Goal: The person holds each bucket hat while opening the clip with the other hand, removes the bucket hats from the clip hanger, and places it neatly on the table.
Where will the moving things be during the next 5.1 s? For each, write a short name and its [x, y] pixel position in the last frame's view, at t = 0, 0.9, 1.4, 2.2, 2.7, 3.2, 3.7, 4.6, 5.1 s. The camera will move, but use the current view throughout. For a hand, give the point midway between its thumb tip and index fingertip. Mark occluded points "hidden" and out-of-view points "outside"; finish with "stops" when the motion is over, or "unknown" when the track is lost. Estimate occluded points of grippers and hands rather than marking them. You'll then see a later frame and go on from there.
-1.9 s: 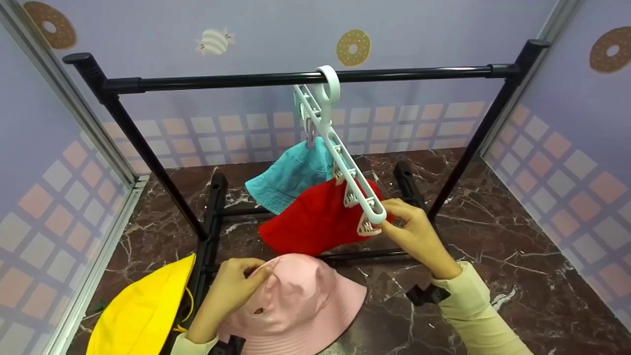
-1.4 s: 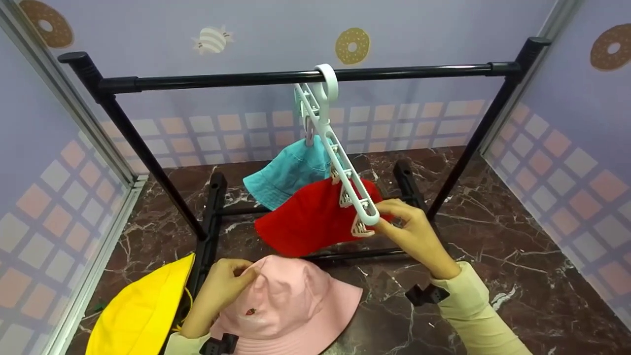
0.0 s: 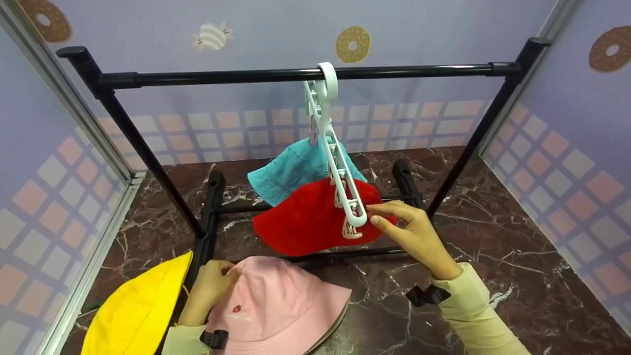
red bucket hat: [314, 218] [314, 218] [314, 218] [314, 218] [314, 218] [314, 218] [314, 218] [314, 218] [327, 215]
left hand: [235, 266] [234, 270] [233, 272] [229, 271] [233, 263] [240, 243] [255, 226] [284, 207] [301, 201]
right hand: [366, 211] [366, 213] [367, 214] [369, 213] [369, 212] [371, 208] [373, 199] [374, 182] [369, 173]

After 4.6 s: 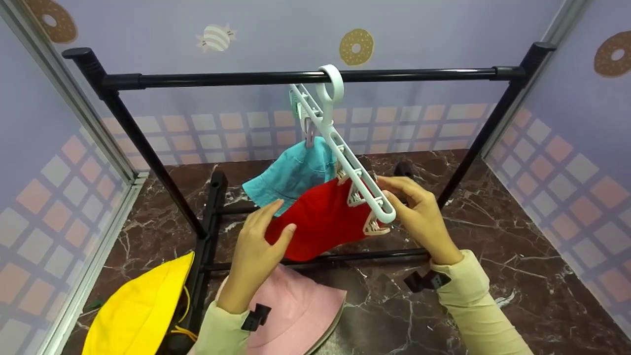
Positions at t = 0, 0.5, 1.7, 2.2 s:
red bucket hat: [322, 219] [329, 219] [337, 218] [334, 220]
left hand: [286, 209] [303, 203] [321, 193] [325, 187]
right hand: [376, 185] [371, 177] [361, 164] [354, 164]

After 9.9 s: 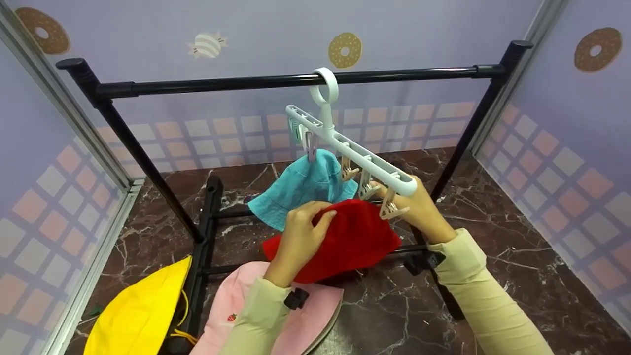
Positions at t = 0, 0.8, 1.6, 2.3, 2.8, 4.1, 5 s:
red bucket hat: [342, 241] [362, 251] [381, 266] [402, 292] [420, 308] [428, 309] [427, 309]
left hand: [333, 205] [351, 215] [372, 231] [393, 255] [410, 271] [407, 271] [400, 264]
right hand: [369, 177] [399, 185] [430, 194] [445, 205] [456, 209] [462, 214] [457, 211]

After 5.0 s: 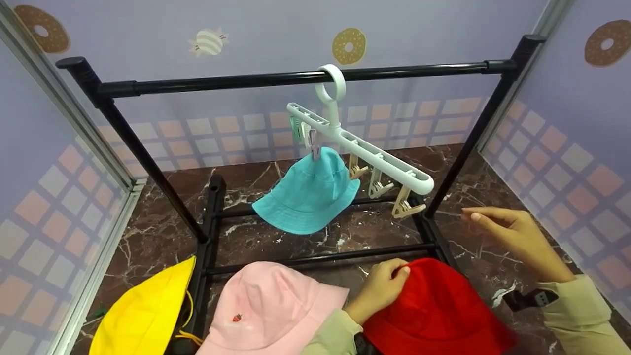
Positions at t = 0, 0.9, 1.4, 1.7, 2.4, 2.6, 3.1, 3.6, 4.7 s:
red bucket hat: [436, 310] [430, 307] [415, 304] stops
left hand: [407, 264] [403, 261] [400, 266] [402, 270] [403, 271] [404, 271] [395, 259] [365, 239] [290, 181]
right hand: [465, 210] [460, 211] [457, 212] [455, 213] [447, 214] [446, 213] [431, 211] [419, 195] [382, 174]

